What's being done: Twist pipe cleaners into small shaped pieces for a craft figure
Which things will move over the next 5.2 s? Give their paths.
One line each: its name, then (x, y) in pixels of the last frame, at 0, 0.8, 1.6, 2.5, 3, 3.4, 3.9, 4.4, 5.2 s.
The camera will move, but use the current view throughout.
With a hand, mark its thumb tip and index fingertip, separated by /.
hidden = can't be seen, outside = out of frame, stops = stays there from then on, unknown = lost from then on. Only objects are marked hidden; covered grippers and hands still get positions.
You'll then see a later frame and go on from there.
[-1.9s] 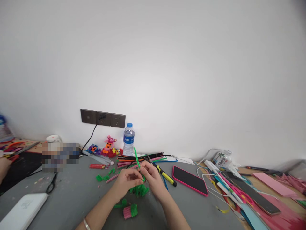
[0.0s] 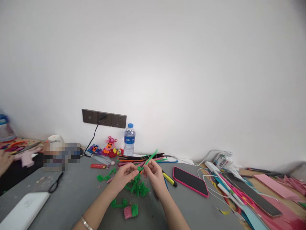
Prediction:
left hand: (140, 171)/(137, 174) (138, 167)/(137, 170) (137, 166)/(136, 169) (139, 172)/(137, 177) (136, 165)/(133, 170) (140, 170)/(136, 176) (139, 169)/(138, 173) (137, 166)/(133, 173) (142, 173)/(140, 175)

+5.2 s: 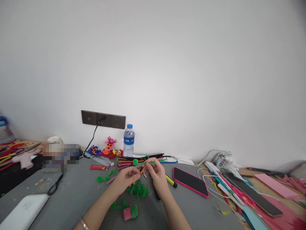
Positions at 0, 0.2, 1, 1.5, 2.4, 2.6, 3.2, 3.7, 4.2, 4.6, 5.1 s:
green pipe cleaner: (141, 164) (138, 166) (141, 172) (142, 168) (141, 168) (140, 166) (139, 168) (139, 170) (139, 170) (140, 170) (140, 168)
left hand: (141, 174)/(140, 176) (137, 166)/(136, 169) (141, 181)/(139, 186) (139, 170)/(138, 172) (139, 170)/(139, 173) (139, 170)/(137, 163) (137, 172)/(138, 166) (137, 173)/(139, 167) (137, 174)/(138, 170) (137, 174)/(137, 175) (136, 169)/(136, 166)
right hand: (146, 163)/(145, 164) (144, 164)/(144, 165) (141, 168)/(138, 171) (147, 162)/(145, 165) (144, 164)/(142, 167) (144, 164)/(143, 165) (142, 166)/(142, 168) stops

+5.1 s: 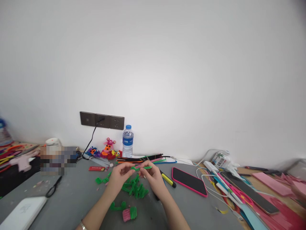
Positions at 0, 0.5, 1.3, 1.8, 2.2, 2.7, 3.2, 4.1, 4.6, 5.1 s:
green pipe cleaner: (139, 169) (137, 171) (138, 170) (139, 171) (139, 170) (139, 173) (139, 174) (138, 175) (139, 169) (138, 171)
left hand: (134, 170)/(135, 167) (133, 166)/(132, 167) (137, 171)/(134, 169) (139, 179)/(133, 176) (137, 170)/(135, 172) (136, 170)/(135, 172) (138, 182)/(137, 181) (138, 182)/(133, 177) (134, 167)/(136, 172) (137, 171)/(136, 174)
right hand: (141, 167)/(140, 169) (139, 171)/(139, 170) (139, 169)/(138, 171) (137, 174)/(138, 178) (139, 171)/(140, 172) (136, 175)/(138, 177) (138, 174)/(138, 178) (137, 174)/(137, 177) (141, 169)/(142, 169) (139, 172)/(140, 171)

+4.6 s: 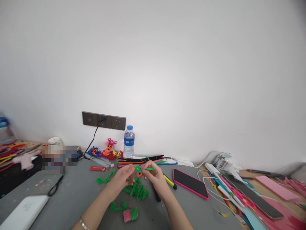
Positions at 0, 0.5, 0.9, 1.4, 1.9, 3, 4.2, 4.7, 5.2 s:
green pipe cleaner: (140, 169) (140, 172) (140, 176) (140, 170) (139, 171) (139, 170) (136, 168) (133, 168) (133, 168)
yellow and black pliers: (165, 178) (165, 178) (165, 178) (165, 178) (165, 178) (165, 178) (165, 178) (154, 173) (160, 167)
left hand: (136, 167)/(137, 173) (138, 172)/(137, 175) (143, 183)/(138, 189) (138, 170)/(138, 174) (139, 172)/(136, 177) (138, 171)/(139, 174) (139, 172)/(141, 177) (138, 171)/(140, 173) (139, 172)/(140, 173)
right hand: (143, 170)/(144, 170) (140, 172)/(141, 172) (139, 174)/(141, 177) (143, 170)/(145, 171) (141, 171)/(142, 173) (147, 166)/(147, 169) (152, 166)/(152, 165) (154, 182)/(156, 168) (158, 169)/(160, 159)

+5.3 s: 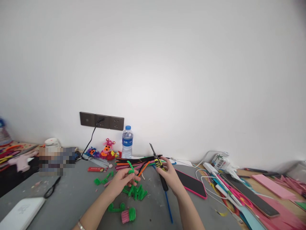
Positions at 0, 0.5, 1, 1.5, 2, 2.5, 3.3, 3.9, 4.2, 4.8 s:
green pipe cleaner: (131, 169) (131, 168) (130, 168) (131, 165) (131, 167) (132, 169) (132, 171) (133, 169) (136, 173) (136, 177)
yellow and black pliers: (159, 164) (165, 159) (155, 169) (151, 170) (150, 179) (151, 182) (155, 178) (155, 175) (159, 180) (159, 180)
left hand: (137, 172)/(138, 174) (136, 171)/(136, 179) (134, 171)/(132, 180) (133, 166)/(135, 173) (132, 168)/(128, 180) (133, 170)/(128, 182) (134, 170)/(136, 179) (134, 168)/(132, 170) (136, 171)/(135, 172) (137, 172)/(137, 170)
right hand: (157, 167)/(159, 158) (162, 162)/(161, 156) (149, 171)/(148, 170) (149, 175)/(148, 170) (153, 188)/(153, 186) (153, 191)/(154, 190) (155, 183)/(157, 184) (154, 176)/(158, 172) (143, 178)/(139, 168) (137, 180)/(135, 175)

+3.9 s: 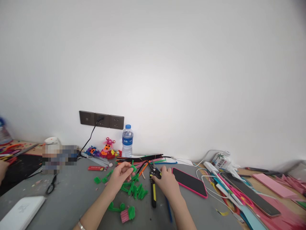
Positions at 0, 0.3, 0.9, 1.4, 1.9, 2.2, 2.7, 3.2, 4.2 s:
green pipe cleaner: (133, 168) (136, 172) (136, 176) (137, 176) (137, 177) (136, 175) (136, 177) (135, 171) (136, 175)
yellow and black pliers: (155, 174) (159, 180) stops
left hand: (134, 167)/(132, 169) (136, 170)/(135, 171) (137, 171)/(137, 169) (138, 173)/(135, 175) (137, 174)/(130, 174) (136, 170)/(134, 174) (137, 172)/(134, 181) (135, 169)/(130, 177) (139, 175)/(134, 183)
right hand: (154, 175)/(158, 171) (143, 177)/(139, 168) (137, 179)/(135, 174) (137, 179)/(136, 175) (135, 179)/(137, 178) (136, 177)/(138, 176) (136, 177)/(135, 176) (135, 174)/(137, 174) (138, 174)/(140, 179)

